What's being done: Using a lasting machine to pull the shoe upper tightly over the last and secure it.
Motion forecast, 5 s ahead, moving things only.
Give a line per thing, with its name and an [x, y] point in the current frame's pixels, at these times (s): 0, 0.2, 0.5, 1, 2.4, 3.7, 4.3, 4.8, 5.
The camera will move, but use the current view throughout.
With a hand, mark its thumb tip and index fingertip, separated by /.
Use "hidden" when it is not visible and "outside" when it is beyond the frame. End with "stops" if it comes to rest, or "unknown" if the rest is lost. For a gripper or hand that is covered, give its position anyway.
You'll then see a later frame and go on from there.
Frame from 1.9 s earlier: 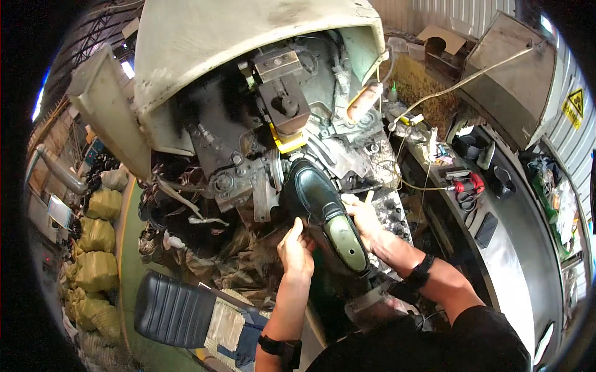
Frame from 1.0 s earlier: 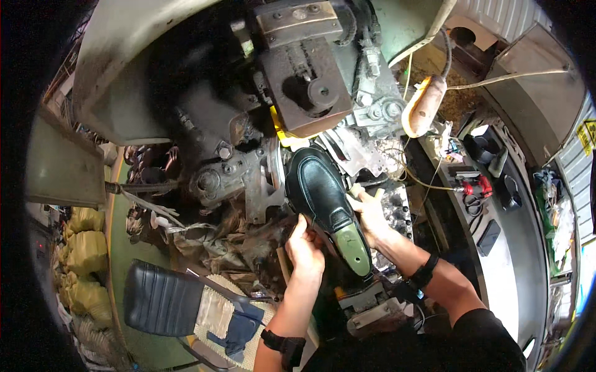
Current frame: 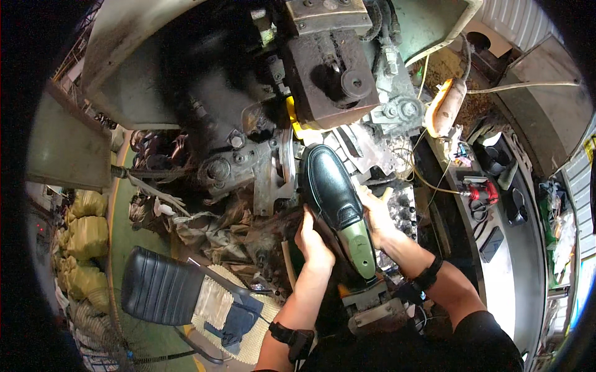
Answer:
black leather shoe upper: [517, 206] [517, 206] [517, 206] [517, 206] [517, 206] [496, 333] [486, 330] [505, 334] [503, 334]
green shoe last with white insole: [508, 175] [508, 175] [508, 175] [508, 175] [508, 175] hidden [529, 259] [508, 306] [517, 304]
left hand: [304, 207]/[314, 204] [261, 243]/[263, 239] [267, 282]/[271, 284] [261, 287]/[257, 284] [499, 269]/[499, 263] [501, 203]/[507, 185] [522, 263]/[530, 260] [481, 336]/[486, 339] [509, 323]/[505, 325]
right hand: [358, 190]/[351, 186] [385, 197]/[376, 193] [437, 212]/[430, 212] [454, 233]/[445, 231] [476, 338]/[481, 333] [497, 348]/[492, 350] [498, 348]/[494, 348] [503, 363]/[506, 354] [506, 359]/[507, 354]

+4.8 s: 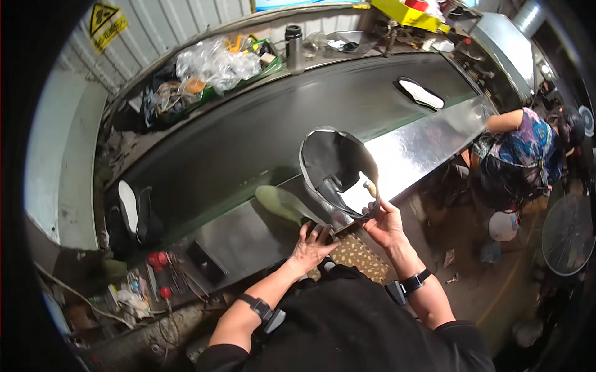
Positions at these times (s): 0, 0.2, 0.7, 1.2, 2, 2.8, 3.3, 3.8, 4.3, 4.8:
black leather shoe upper: [338, 177] [334, 184] [290, 209] [305, 226] [305, 240] outside outside outside outside outside
green shoe last with white insole: [287, 207] [281, 203] [314, 231] [331, 240] [339, 259] outside outside outside outside outside
left hand: [330, 248]/[335, 240] [311, 217]/[314, 217] [263, 186]/[263, 189] [273, 201]/[272, 208] [268, 219]/[262, 229] outside outside outside outside outside
right hand: [386, 196]/[370, 192] [378, 200]/[371, 189] [328, 253]/[327, 243] [339, 257]/[338, 232] [318, 226]/[317, 211] outside outside outside outside outside

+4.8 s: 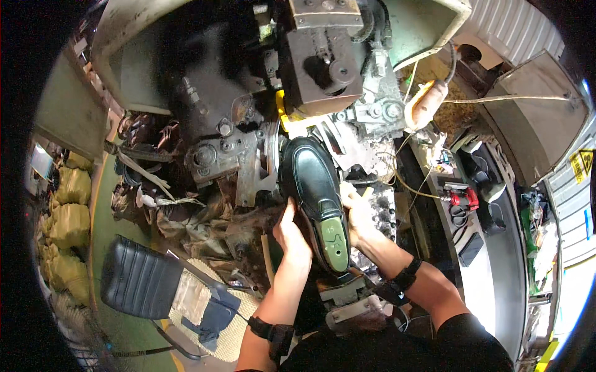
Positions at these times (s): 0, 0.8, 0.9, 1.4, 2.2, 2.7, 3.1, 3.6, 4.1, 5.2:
black loafer on green last: hidden hidden hidden hidden hidden [331, 267] [252, 323] [335, 293] [437, 287] hidden
black leather shoe upper: [313, 186] [316, 187] [317, 186] [319, 185] [322, 184] [324, 198] [324, 198] [324, 198] hidden hidden
left hand: [290, 199]/[297, 198] [290, 196]/[299, 197] [289, 195]/[299, 197] [291, 214]/[307, 208] [309, 226]/[315, 222] [335, 284]/[325, 266] [209, 313]/[206, 303] [288, 285]/[308, 260] [447, 244]/[437, 239] [416, 251]/[414, 241]
right hand: [340, 193]/[338, 185] [346, 187]/[337, 185] [348, 186]/[338, 181] [350, 191]/[328, 192] [358, 204]/[344, 208] [386, 206]/[383, 191] [351, 325]/[337, 301] [388, 364]/[408, 316] [469, 322]/[482, 297] [482, 300]/[487, 294]

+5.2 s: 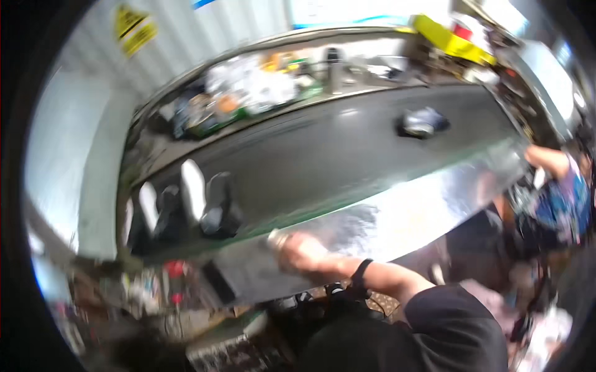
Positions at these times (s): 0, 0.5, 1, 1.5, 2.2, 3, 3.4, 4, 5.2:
black loafer on green last: hidden hidden hidden hidden [258, 319] [362, 139] stops
black leather shoe upper: [221, 205] [221, 205] [221, 205] [221, 205] [221, 205] [221, 205] [221, 205] [287, 217] [326, 218]
green shoe last with white insole: [193, 190] [193, 190] [193, 190] [193, 190] [193, 190] [193, 190] [193, 190] [213, 180] [287, 257]
left hand: [223, 368]/[216, 365] [222, 308]/[213, 302] [216, 315]/[209, 310] [207, 338]/[202, 333] [246, 335]/[252, 326] [241, 328]/[239, 326] [256, 233]/[240, 213] [234, 199]/[214, 182] [313, 292]/[324, 288]
right hand: [293, 242]/[286, 233] [306, 277]/[299, 265] [305, 271]/[305, 267] [289, 276]/[288, 267] [264, 277]/[259, 248] [311, 182]/[326, 164] [278, 249]/[282, 245] [303, 227]/[314, 216] [356, 231]/[346, 230]

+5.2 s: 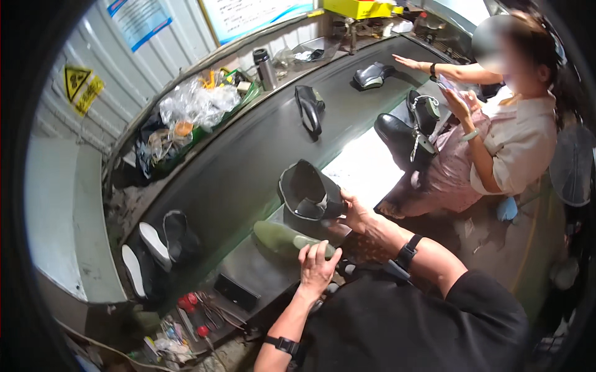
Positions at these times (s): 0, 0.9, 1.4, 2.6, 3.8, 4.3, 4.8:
black leather shoe upper: [310, 193] [287, 241] [291, 240] [278, 355] outside outside outside
green shoe last with white insole: [291, 241] [318, 248] [323, 248] [326, 361] outside outside outside
left hand: [329, 261]/[337, 251] [259, 227]/[260, 227] [255, 237]/[256, 241] [237, 341]/[232, 347] outside outside outside
right hand: [341, 188]/[332, 193] [347, 271]/[331, 265] [333, 267]/[324, 244] [275, 332]/[276, 321] outside outside outside

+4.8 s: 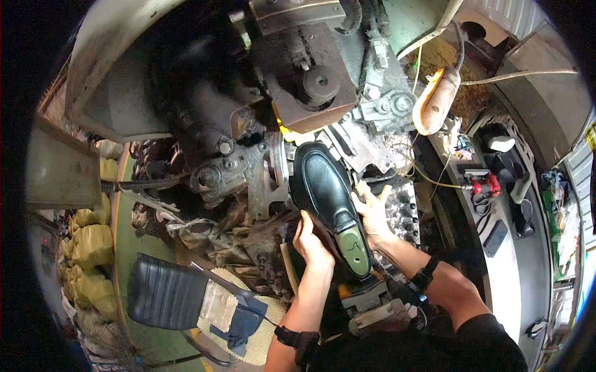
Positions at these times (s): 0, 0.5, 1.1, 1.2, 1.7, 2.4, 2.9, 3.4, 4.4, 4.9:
black leather shoe upper: [324, 189] [326, 191] [330, 187] [330, 186] [327, 185] [329, 188] [330, 187] [330, 183] [330, 175] [330, 178]
green shoe last with white insole: [352, 251] [355, 251] [361, 251] [361, 251] [361, 247] [357, 248] [357, 248] [357, 246] [356, 236] [357, 238]
left hand: [302, 211]/[312, 209] [300, 211]/[312, 204] [305, 209]/[317, 203] [307, 209]/[318, 205] [305, 210]/[318, 202] [302, 207]/[309, 208] [304, 202]/[313, 199] [295, 300]/[294, 297] [313, 218]/[327, 209] [312, 217]/[327, 206]
right hand: [353, 194]/[353, 182] [356, 193]/[347, 188] [358, 196]/[359, 182] [359, 197]/[359, 183] [358, 193]/[358, 183] [358, 188]/[359, 176] [359, 187]/[350, 181] [363, 200]/[344, 202] [363, 201]/[339, 208] [364, 201]/[343, 204]

